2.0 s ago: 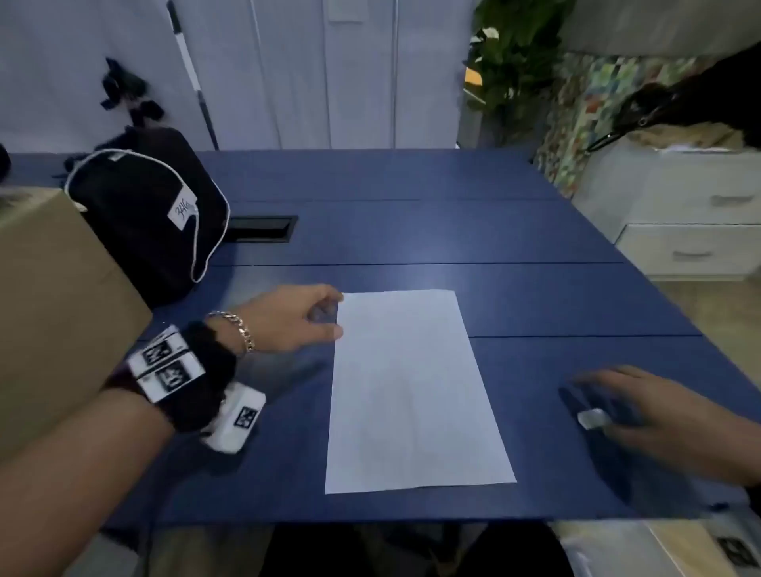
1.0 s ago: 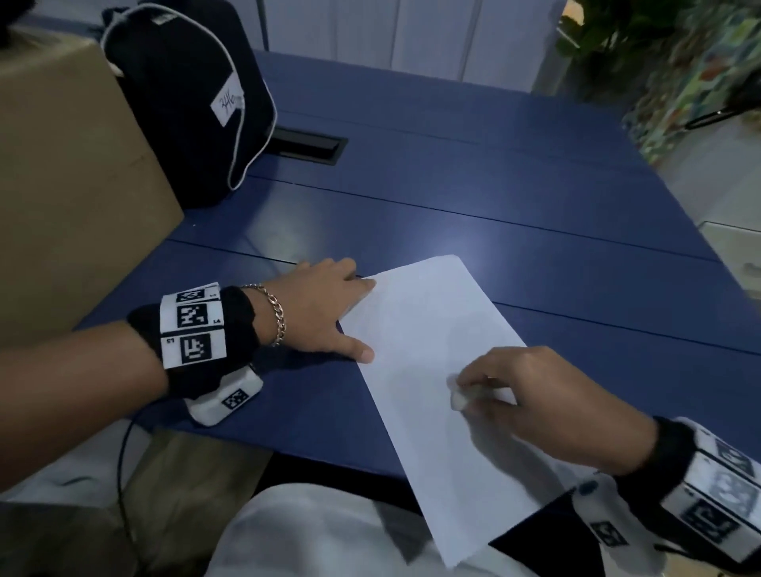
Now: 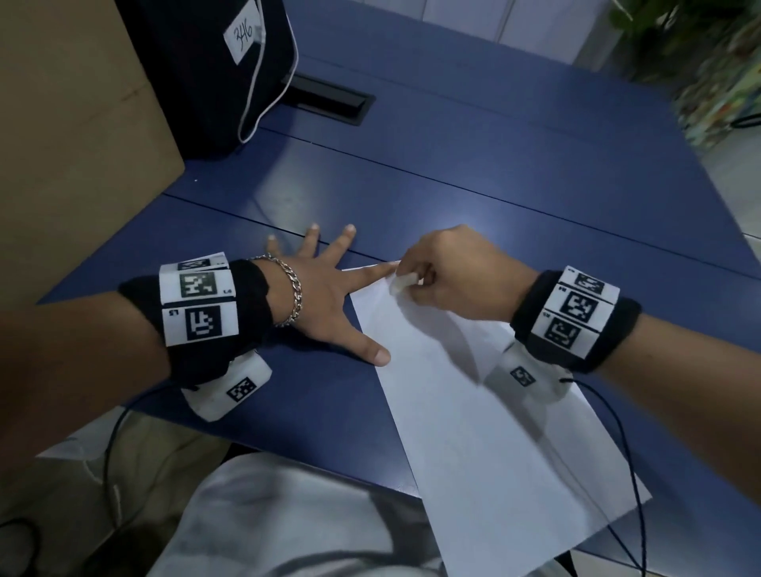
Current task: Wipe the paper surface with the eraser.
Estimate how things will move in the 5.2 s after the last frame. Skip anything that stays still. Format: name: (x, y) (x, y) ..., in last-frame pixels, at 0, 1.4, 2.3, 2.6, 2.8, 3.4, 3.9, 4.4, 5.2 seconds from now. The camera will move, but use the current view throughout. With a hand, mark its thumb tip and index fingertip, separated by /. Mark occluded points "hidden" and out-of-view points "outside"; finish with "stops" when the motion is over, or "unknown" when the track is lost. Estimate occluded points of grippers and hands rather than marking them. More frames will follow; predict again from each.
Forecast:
white sheet of paper: (478, 404) (481, 400) (475, 399) (484, 379) (481, 376) (481, 372) (482, 369) (487, 430) (493, 436)
small white eraser: (403, 282) (404, 288) (443, 314) (494, 386) (497, 378) (460, 401) (466, 386) (529, 407) (464, 376)
left hand: (392, 364)/(396, 261) (394, 368)/(393, 259) (397, 371)/(384, 264) (362, 483)/(356, 370) (404, 445)/(411, 347) (398, 455)/(451, 330) (399, 453)/(451, 328) (368, 415)/(436, 277) (405, 445)/(445, 307)
right hand: (411, 291)/(399, 284) (405, 300)/(400, 291) (448, 325)/(443, 316) (501, 400)/(497, 390) (502, 390)/(492, 382) (461, 416)/(481, 422) (467, 394)/(473, 400) (530, 420)/(528, 414) (474, 388)/(468, 390)

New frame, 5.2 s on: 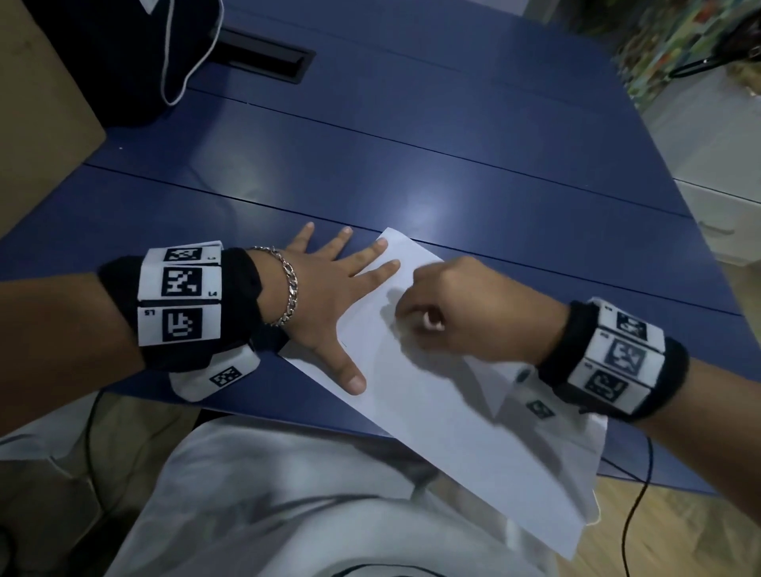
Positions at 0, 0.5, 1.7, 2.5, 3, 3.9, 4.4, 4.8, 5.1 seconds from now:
white sheet of paper: (445, 376) (445, 378) (445, 391) (444, 396) stops
small white eraser: (411, 321) (416, 305) (407, 256) (402, 282) (467, 329) (419, 306) (404, 261) (400, 268) (447, 339)
left hand: (359, 390)/(393, 259) (358, 392)/(391, 258) (362, 360)/(394, 230) (361, 360)/(393, 231) (374, 358)/(400, 245) (372, 365)/(396, 240) (373, 365)/(397, 240) (372, 365)/(395, 241) (379, 364)/(390, 238)
right hand: (421, 331)/(416, 334) (421, 314)/(419, 314) (414, 266)/(402, 263) (407, 294)/(398, 289) (466, 342)/(470, 336) (430, 315)/(411, 310) (414, 264)/(407, 270) (408, 278)/(408, 282) (451, 346)/(456, 347)

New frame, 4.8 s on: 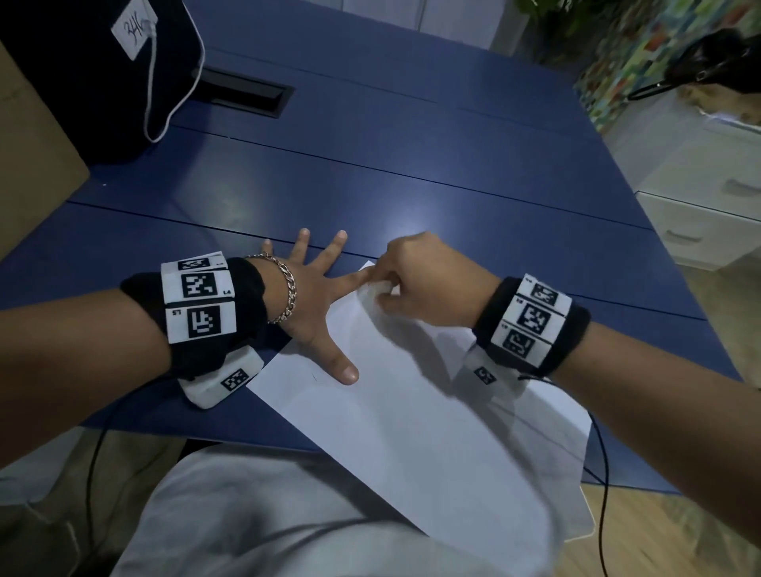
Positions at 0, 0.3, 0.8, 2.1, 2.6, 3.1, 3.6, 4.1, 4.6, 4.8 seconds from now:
white sheet of paper: (421, 414) (423, 415) (447, 387) (445, 388) (446, 389) (427, 349) (438, 337) (439, 356) (429, 351) (428, 351)
small white eraser: (379, 289) (426, 356) (460, 356) (401, 317) (392, 363) (520, 390) (526, 391) (466, 328) (416, 315) (423, 306)
left hand: (355, 385)/(375, 264) (362, 384)/(369, 261) (373, 397)/(395, 303) (361, 407)/(398, 294) (362, 405)/(398, 296) (348, 331)/(389, 258) (357, 380)/(364, 310) (387, 370)/(412, 266) (378, 383)/(413, 275) (381, 382)/(414, 275)
right hand: (387, 299)/(388, 302) (430, 362)/(435, 363) (463, 362)/(461, 364) (402, 319)/(416, 332) (400, 367)/(415, 376) (517, 410)/(511, 394) (522, 405)/(516, 394) (466, 336)/(462, 326) (423, 324)/(424, 327) (428, 312)/(431, 317)

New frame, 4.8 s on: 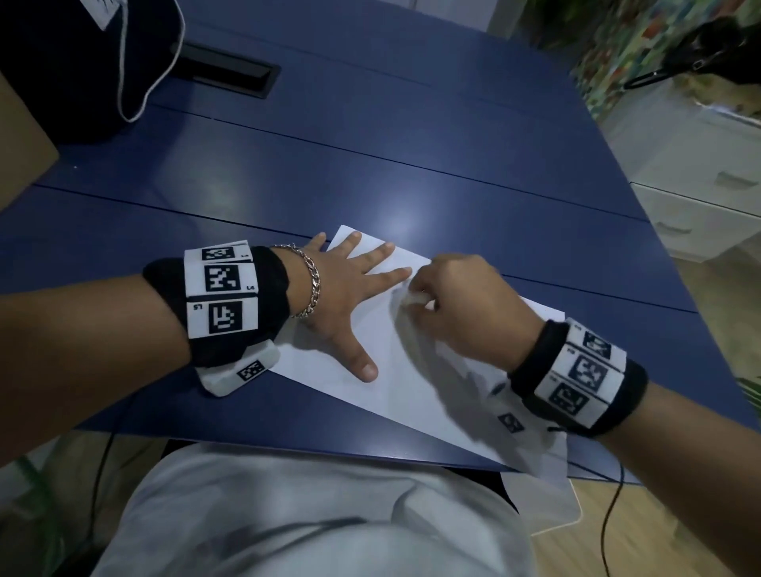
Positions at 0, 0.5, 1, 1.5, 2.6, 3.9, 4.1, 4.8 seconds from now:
white sheet of paper: (420, 345) (419, 345) (418, 343) (419, 343) (428, 344) (431, 354) stops
small white eraser: (415, 299) (408, 319) (405, 318) (406, 360) (536, 378) (421, 336) (418, 341) (508, 356)
left hand: (371, 378)/(406, 267) (370, 379)/(405, 267) (368, 379)/(404, 266) (369, 378)/(405, 267) (359, 320)/(357, 251) (376, 383)/(404, 289) stops
right hand: (420, 306)/(423, 311) (415, 323)/(423, 329) (412, 330)/(414, 333) (418, 373)/(412, 370) (534, 396)/(521, 375) (429, 347)/(432, 353) (423, 354)/(428, 357) (502, 364)/(497, 359)

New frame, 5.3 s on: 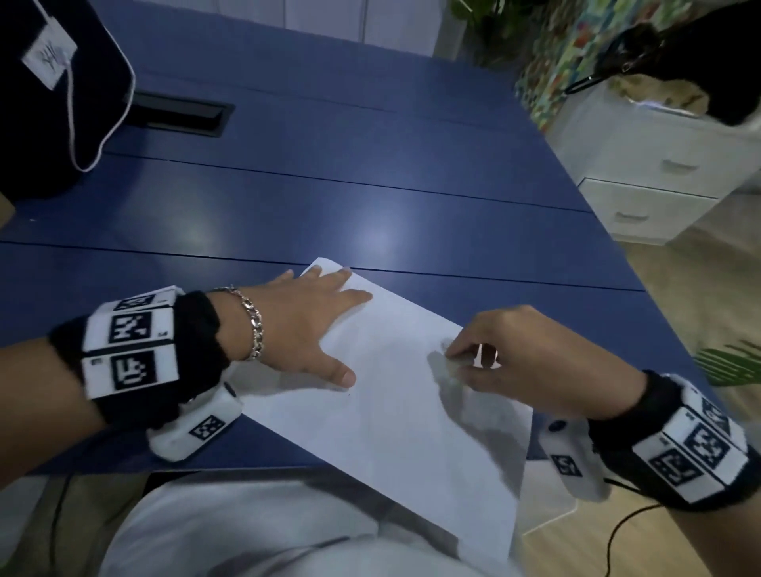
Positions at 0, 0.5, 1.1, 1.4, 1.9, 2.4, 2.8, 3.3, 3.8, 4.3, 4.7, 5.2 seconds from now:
white sheet of paper: (386, 395) (387, 394) (388, 395) (389, 396) (364, 360) (361, 364) (361, 362) (360, 361) (366, 361) stops
small white eraser: (459, 360) (394, 319) (401, 315) (461, 286) (455, 422) (452, 333) (413, 297) (405, 316) (431, 270) (414, 290) (402, 305) (408, 285)
left hand: (357, 383)/(368, 293) (362, 409)/(372, 290) (363, 410)/(374, 290) (357, 411)/(374, 292) (318, 348)/(362, 259) (370, 358)/(385, 278) (359, 372)/(384, 278) (360, 372)/(388, 276) (372, 367)/(385, 273) (338, 312)/(379, 274) (340, 337)/(385, 274) (335, 337)/(392, 274)
right hand: (459, 371)/(458, 370) (402, 329)/(407, 335) (408, 322)/(414, 330) (460, 297)/(456, 291) (459, 433)/(452, 421) (454, 343)/(448, 336) (419, 300)/(412, 301) (406, 323)/(405, 323) (433, 271)/(433, 273) (420, 294)/(410, 291) (403, 309)/(398, 307) (413, 291)/(409, 291)

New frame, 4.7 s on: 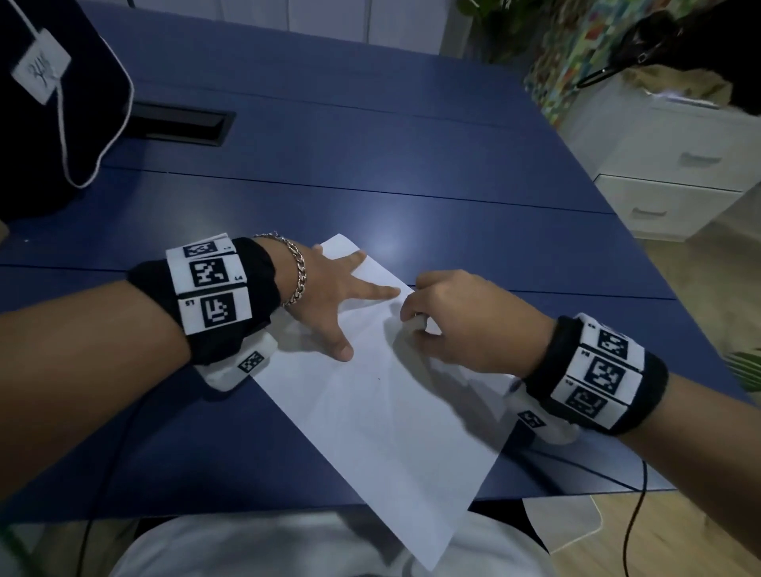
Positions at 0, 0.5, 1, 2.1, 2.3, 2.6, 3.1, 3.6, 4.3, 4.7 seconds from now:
white sheet of paper: (380, 381) (379, 381) (380, 382) (376, 375) (375, 375) (376, 374) (376, 375) (391, 378) (408, 370) (402, 373)
small white eraser: (414, 324) (419, 301) (403, 329) (417, 321) (399, 348) (401, 349) (410, 334) (487, 316) (469, 430) (461, 406)
left hand: (347, 360)/(394, 288) (341, 359)/(401, 289) (341, 360)/(399, 288) (321, 426)/(390, 299) (321, 426)/(390, 298) (319, 425)/(388, 298) (321, 427)/(389, 298) (329, 411)/(398, 295) (323, 361)/(353, 292) (350, 393)/(352, 302)
right hand: (415, 329)/(409, 325) (425, 308)/(421, 308) (407, 336)/(408, 334) (420, 328)/(415, 320) (408, 355)/(413, 359) (409, 355)/(413, 361) (417, 344)/(417, 343) (489, 331)/(480, 321) (476, 447)/(464, 439) (462, 419)/(454, 410)

